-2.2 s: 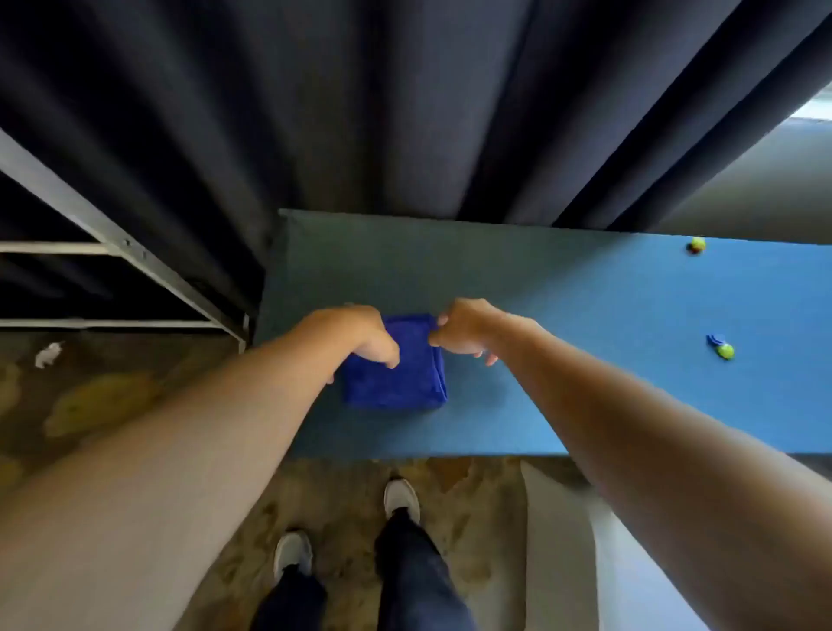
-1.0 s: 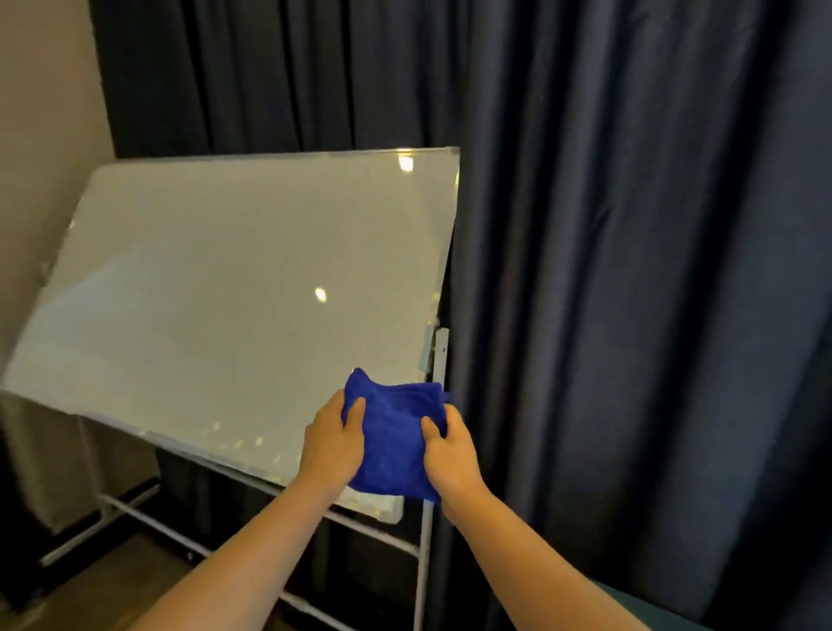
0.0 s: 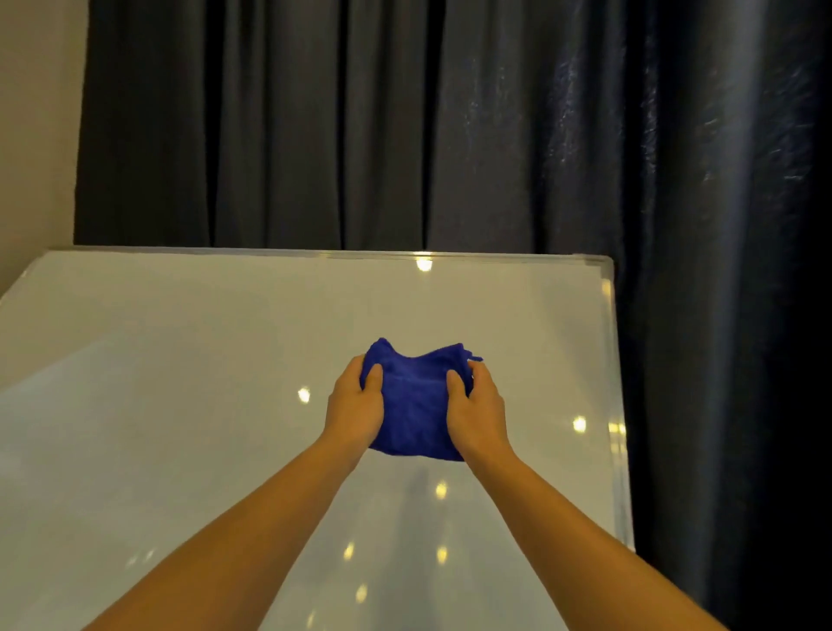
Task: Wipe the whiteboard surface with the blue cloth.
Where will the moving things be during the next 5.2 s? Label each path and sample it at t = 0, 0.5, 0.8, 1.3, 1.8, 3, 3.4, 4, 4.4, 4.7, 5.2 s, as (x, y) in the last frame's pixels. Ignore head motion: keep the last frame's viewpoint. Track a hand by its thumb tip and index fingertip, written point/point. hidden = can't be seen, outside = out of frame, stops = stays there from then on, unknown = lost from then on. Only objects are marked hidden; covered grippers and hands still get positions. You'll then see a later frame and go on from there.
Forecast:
blue cloth: (416, 403) (350, 303) (341, 280) (357, 269) (395, 262) (404, 233) (337, 241) (390, 244) (511, 248) (506, 241) (546, 243)
left hand: (376, 363)/(383, 357) (335, 279)/(336, 269) (335, 259)/(334, 256) (354, 247)/(348, 250) (341, 235)/(333, 260) (316, 210)/(314, 236) (316, 208)/(316, 231) (372, 213)/(368, 225) (414, 211)/(411, 224) (450, 218)/(459, 228) (486, 213)/(487, 222)
right hand: (454, 371)/(447, 371) (378, 282)/(375, 277) (372, 258)/(381, 242) (346, 269)/(360, 258) (373, 261)/(412, 236) (391, 239)/(418, 207) (320, 255)/(337, 223) (378, 252)/(395, 218) (496, 242)/(531, 218) (500, 251)/(513, 219) (538, 247)/(557, 214)

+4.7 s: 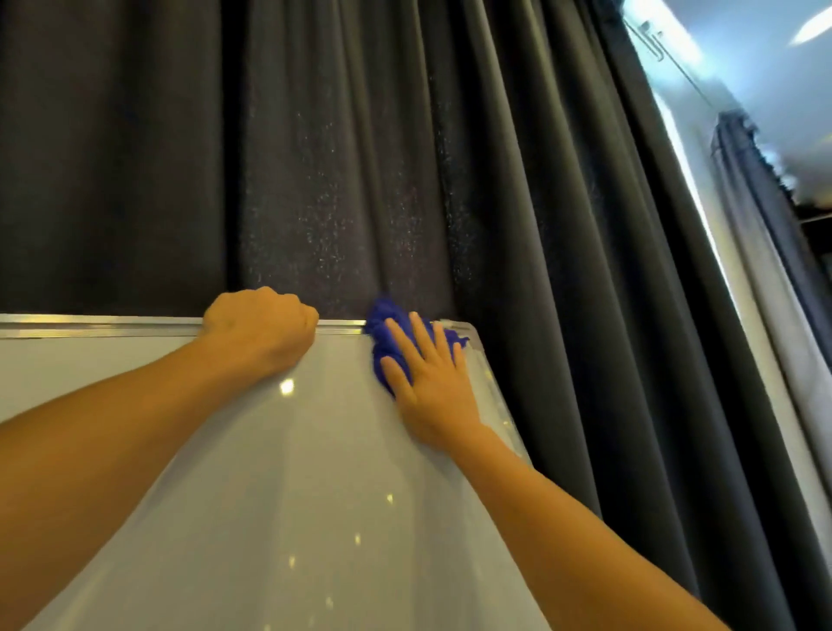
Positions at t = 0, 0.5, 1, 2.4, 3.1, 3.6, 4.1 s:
blue cloth: (411, 347) (442, 347) (492, 423) outside outside outside outside
left hand: (293, 313)/(296, 327) (340, 309)/(331, 321) (458, 351)/(449, 324) outside outside outside outside
right hand: (387, 359)/(390, 318) (422, 351)/(428, 315) (474, 426)/(504, 395) outside outside outside outside

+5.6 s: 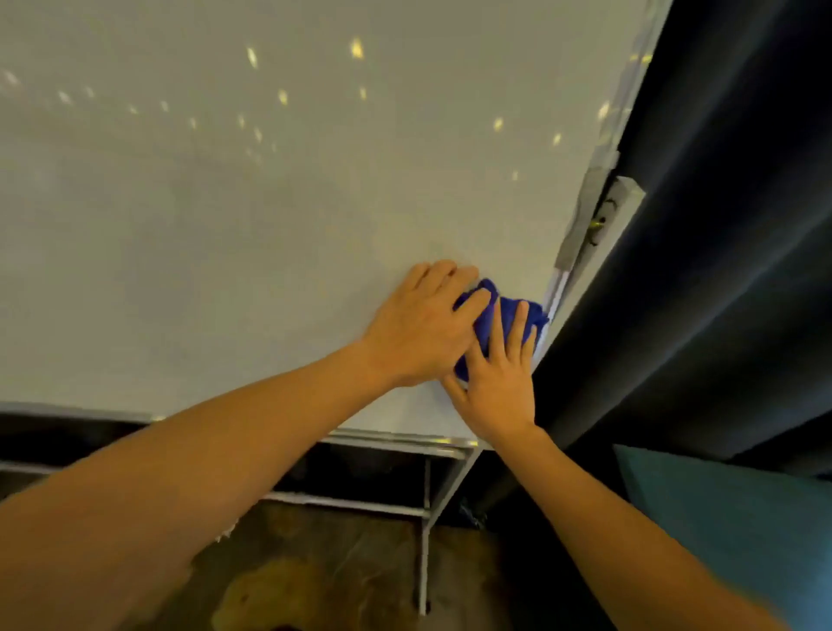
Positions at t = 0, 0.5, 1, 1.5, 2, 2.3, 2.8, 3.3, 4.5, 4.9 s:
blue cloth: (498, 328) (425, 253) (216, 291) (287, 448) (327, 448) (178, 422) (41, 416) outside outside outside
left hand: (463, 322)/(471, 292) (346, 407)/(319, 361) (342, 420)/(314, 449) (362, 435)/(390, 430) (365, 434)/(394, 435) (345, 433)/(377, 433) (244, 438)/(273, 415) (159, 420)/(187, 410) outside outside
right hand: (444, 363)/(469, 308) (405, 309)/(386, 243) (244, 350)/(196, 332) (326, 449)/(303, 468) (368, 440)/(354, 459) (220, 444)/(189, 452) (95, 432)/(59, 444) outside outside outside

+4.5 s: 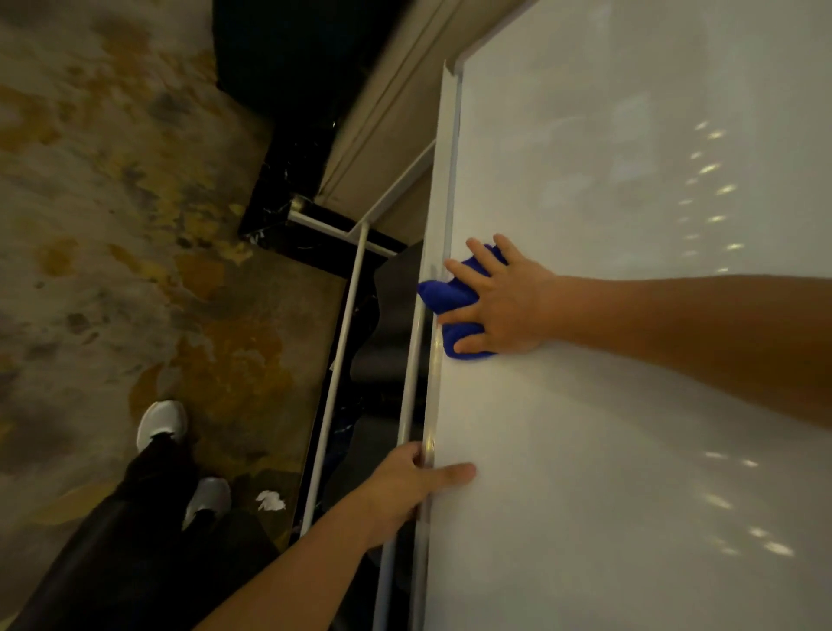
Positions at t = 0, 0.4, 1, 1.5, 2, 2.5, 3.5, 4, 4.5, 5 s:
blue cloth: (465, 299) (460, 318) (479, 188) (483, 81) (464, 45) outside outside outside outside hidden
left hand: (473, 470)/(459, 455) (407, 316)/(446, 361) (454, 184)/(486, 221) (463, 93)/(494, 116) (452, 29)/(471, 64) (520, 32)/(509, 60) outside outside outside outside
right hand: (454, 345)/(432, 312) (460, 348)/(432, 326) (475, 196)/(458, 189) (474, 98)/(473, 70) (453, 64)/(453, 34) outside outside outside outside unknown

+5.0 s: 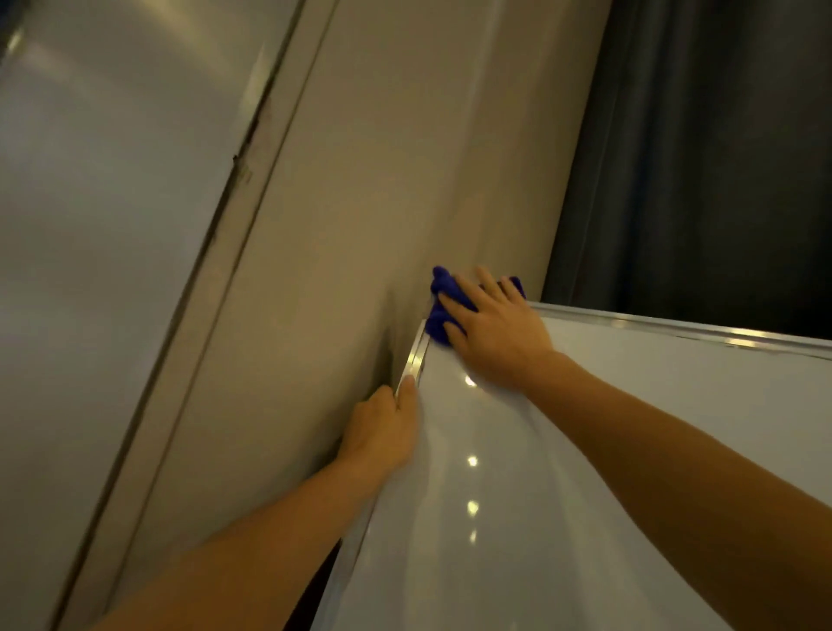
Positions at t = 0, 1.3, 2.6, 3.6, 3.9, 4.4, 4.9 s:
blue cloth: (464, 306) outside outside outside hidden hidden hidden
left hand: (407, 373)/(403, 406) (636, 314)/(588, 347) outside outside outside outside unknown
right hand: (448, 320)/(447, 287) (826, 365)/outside outside outside unknown

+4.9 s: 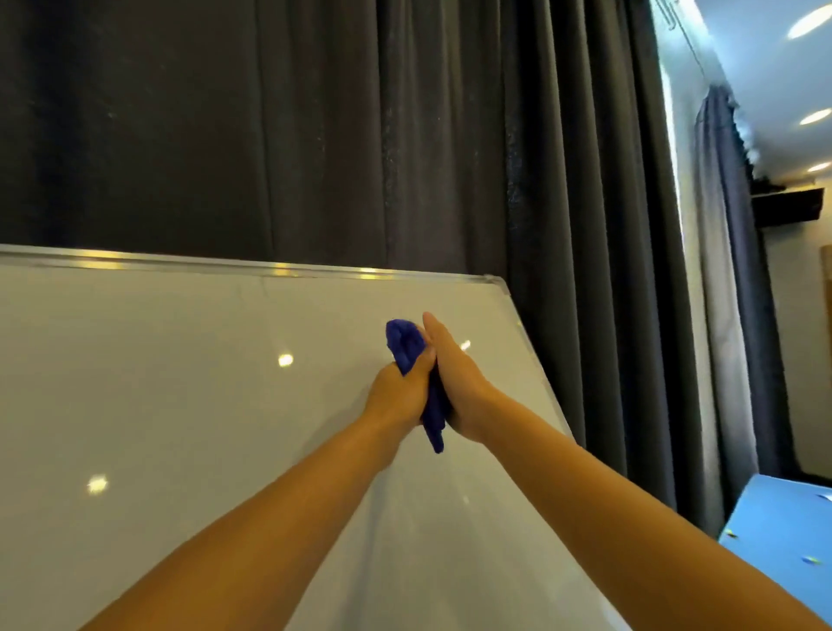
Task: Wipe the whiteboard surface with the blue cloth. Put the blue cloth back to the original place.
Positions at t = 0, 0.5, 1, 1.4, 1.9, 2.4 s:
blue cloth: (419, 377) outside outside outside outside outside
left hand: (431, 350)/(439, 367) outside outside outside outside outside
right hand: (422, 318)/(395, 342) outside outside outside outside outside

